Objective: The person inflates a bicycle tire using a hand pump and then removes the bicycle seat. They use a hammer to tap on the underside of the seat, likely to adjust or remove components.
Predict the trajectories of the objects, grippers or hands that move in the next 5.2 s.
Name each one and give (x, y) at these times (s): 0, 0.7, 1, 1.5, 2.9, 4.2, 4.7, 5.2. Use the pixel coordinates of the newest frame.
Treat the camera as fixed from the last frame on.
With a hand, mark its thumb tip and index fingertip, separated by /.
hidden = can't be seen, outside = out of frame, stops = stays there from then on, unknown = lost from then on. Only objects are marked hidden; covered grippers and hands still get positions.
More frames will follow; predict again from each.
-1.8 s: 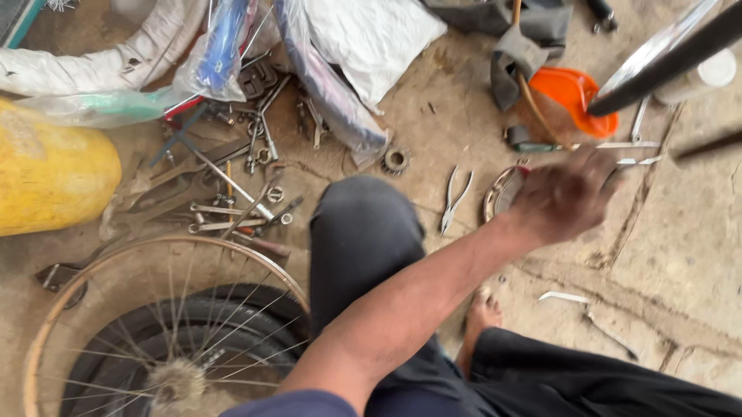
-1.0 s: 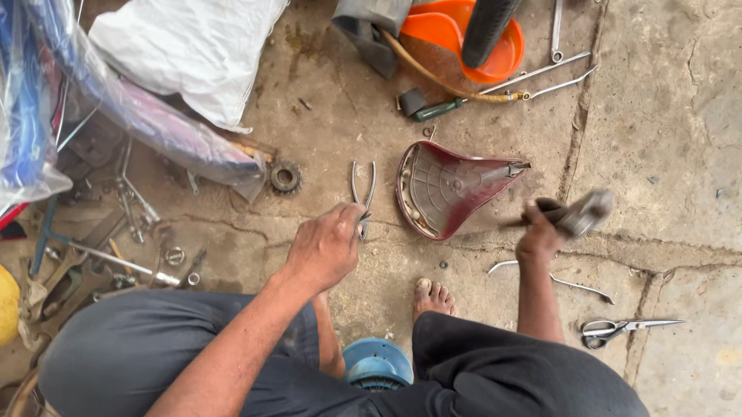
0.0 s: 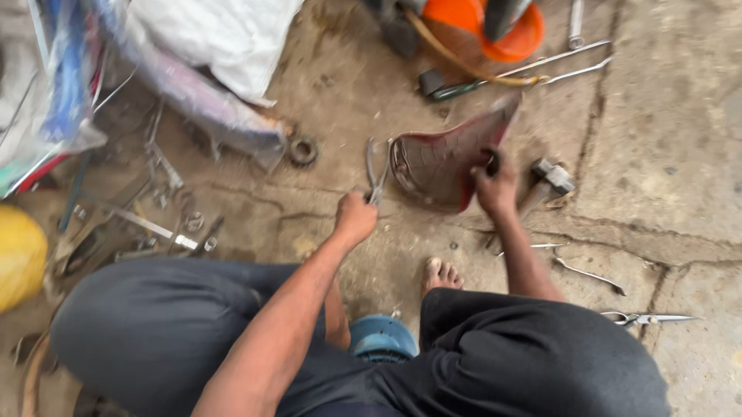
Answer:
maroon bicycle saddle: (450, 162) (418, 153) (421, 149) (416, 158) stops
thin metal punch: hidden (400, 187) (410, 183) (421, 182) (257, 157) (345, 136) (325, 106) (286, 46)
left hand: (375, 200)/(371, 197) (405, 183)/(406, 182) (389, 169)/(395, 170) (400, 187)/(407, 193) (259, 147)/(263, 148) (352, 138)/(358, 144) outside (248, 33)/(244, 28)
right hand: (475, 169)/(490, 141) (410, 216)/(405, 212) (424, 189)/(418, 188) (450, 165)/(443, 166) (500, 115)/(492, 104) (390, 148)/(392, 144) (289, 47)/(288, 49) (284, 77)/(275, 69)

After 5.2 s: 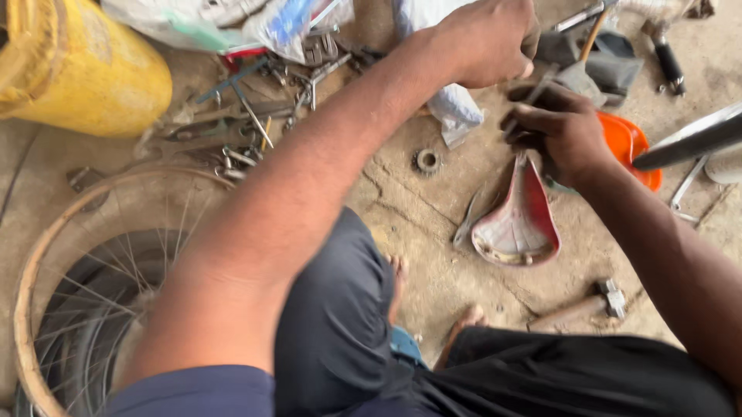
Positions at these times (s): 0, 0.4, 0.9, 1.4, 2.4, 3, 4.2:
thin metal punch: (536, 93) (536, 152) (535, 182) (549, 194) (537, 201) (545, 207) (532, 211)
T-wrench with blue handle: (253, 114) (253, 114) (253, 114) (253, 114) (253, 114) (252, 141) (249, 163)
large flat spanner: (192, 146) (192, 146) (192, 146) (192, 146) (192, 146) (188, 144) (211, 181)
left hand: (523, 70)/(515, 64) (427, 1)/(415, 1) (334, 143)/(312, 120) (302, 134)/(278, 110) (308, 155)/(297, 131) (262, 130)/(231, 108) (313, 159)/(282, 124)
right hand: (517, 111)/(508, 101) (535, 150)/(525, 143) (533, 179)/(524, 175) (546, 196)/(538, 193) (533, 199)/(526, 199) (541, 204)/(535, 205) (527, 207)/(520, 206)

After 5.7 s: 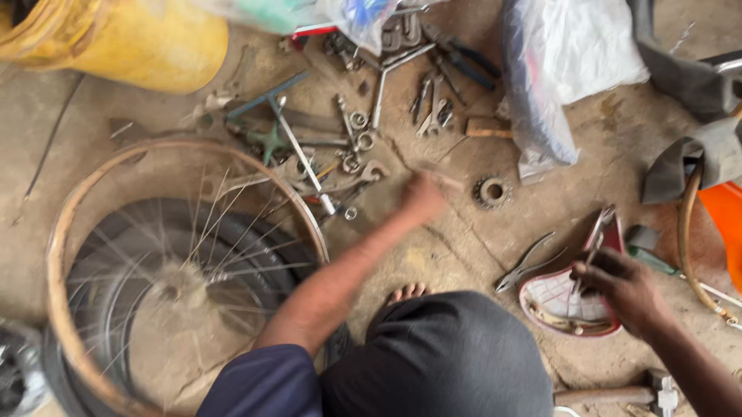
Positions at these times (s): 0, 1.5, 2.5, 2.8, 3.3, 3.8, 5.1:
maroon bicycle saddle: (568, 292) (568, 292) (568, 292) (568, 292) (573, 275) (520, 339) (547, 346)
thin metal punch: (589, 257) (566, 270) outside outside (741, 389) (698, 345) (698, 345)
shiny metal ring socket: (351, 164) (373, 144) (585, 203) (579, 363) (589, 387) (585, 383) (587, 305)
left hand: (453, 188)/(448, 182) (387, 142)/(379, 143) (547, 207)/(547, 187) (564, 352)/(570, 348) (604, 311)/(622, 303) (550, 307)/(554, 305) (575, 314)/(575, 306)
right hand: (579, 267)/(574, 260) (589, 276)/(578, 285) outside/(738, 345) (727, 383)/(703, 377) (665, 393)/(653, 384) (572, 374)/(591, 366) (610, 344)/(608, 338)

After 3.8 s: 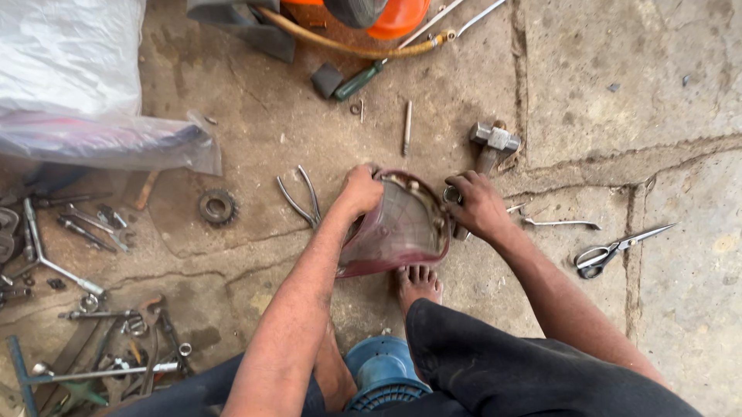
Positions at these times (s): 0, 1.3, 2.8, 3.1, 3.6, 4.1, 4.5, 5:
maroon bicycle saddle: (394, 226) (397, 217) (409, 193) (409, 193) (410, 194) (412, 191) (406, 200) (411, 193)
wooden-handled hammer: (487, 160) (487, 160) (487, 160) (487, 164) (491, 167) (487, 144) (429, 150) (461, 130)
thin metal punch: (407, 127) (407, 127) (386, 138) stops
shiny metal ring socket: (452, 195) (391, 144) stops
left hand: (378, 181)/(384, 171) (390, 166)/(387, 158) (392, 136)/(385, 128) (390, 138)/(383, 132) (390, 138)/(384, 131) (394, 138)/(392, 126) (389, 143)/(395, 129) (391, 136)/(385, 134)
right hand: (441, 201)/(446, 176) (413, 165)/(419, 154) (419, 148)/(420, 130) (474, 158)/(488, 142) (476, 192)/(486, 187) (474, 193)/(493, 170) (434, 199)/(443, 149) (458, 180)/(478, 132)

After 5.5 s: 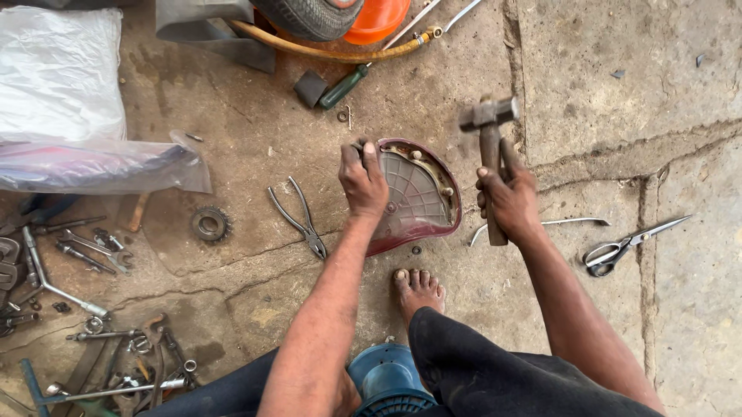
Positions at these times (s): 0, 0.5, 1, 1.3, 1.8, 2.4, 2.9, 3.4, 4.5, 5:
maroon bicycle saddle: (410, 197) (403, 204) (387, 201) (386, 201) (396, 205) (396, 205) (396, 203) (398, 204) (402, 204) (394, 203)
wooden-handled hammer: (490, 148) (497, 153) (497, 153) (497, 153) (497, 153) (497, 151) (495, 148) (471, 129) (463, 148) (503, 161)
thin metal punch: (361, 151) (369, 169) (346, 161) (330, 155) (369, 149) (372, 153) (371, 153) (375, 154) (383, 158) (340, 144)
left hand: (367, 140)/(366, 134) (384, 178)/(368, 178) (366, 170)/(350, 159) (343, 154)/(336, 147) (385, 141)/(375, 137) (392, 144)/(386, 135) (389, 144)/(383, 135) (392, 143)/(392, 135) (399, 149)/(394, 140) (361, 137)/(359, 141)
right hand: (485, 179)/(508, 143) (443, 189)/(452, 186) (425, 172)/(438, 151) (420, 171)/(436, 151) (435, 176)/(448, 157) (489, 190)/(505, 166) (481, 181)/(490, 168) (469, 190)/(493, 135) (462, 187)/(482, 141) (454, 186)/(468, 163)

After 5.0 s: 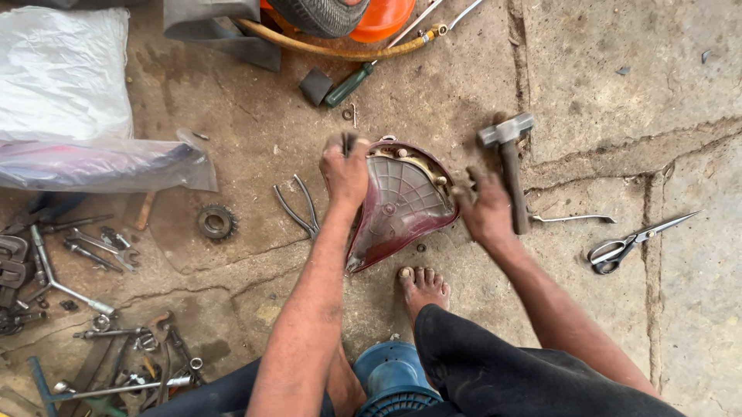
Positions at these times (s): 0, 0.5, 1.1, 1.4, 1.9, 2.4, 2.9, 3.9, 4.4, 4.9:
maroon bicycle saddle: (399, 202) (379, 215) (382, 197) (390, 201) stops
wooden-handled hammer: (510, 158) (510, 158) (510, 158) (510, 158) (507, 156) (506, 157) (506, 156) (472, 163) (410, 166) (433, 155)
thin metal punch: (345, 144) (328, 144) (307, 146) (367, 141) (371, 152) (370, 152) (370, 151) (379, 160) (384, 156) (388, 152)
left hand: (366, 136)/(364, 140) (353, 183)/(355, 170) (324, 152)/(321, 143) (383, 132)/(377, 124) (389, 142)/(379, 136) (389, 142)/(385, 135) (387, 142)/(382, 134) (396, 142)/(395, 135) (389, 141)/(392, 129) (396, 143)/(395, 131)
right hand: (459, 185)/(473, 162) (432, 192)/(431, 184) (425, 157)/(424, 138) (426, 163)/(431, 145) (501, 178)/(518, 159) (502, 179)/(519, 153) (500, 180)/(516, 156) (465, 190)/(479, 154) (418, 197)/(422, 155) (434, 186)/(445, 140)

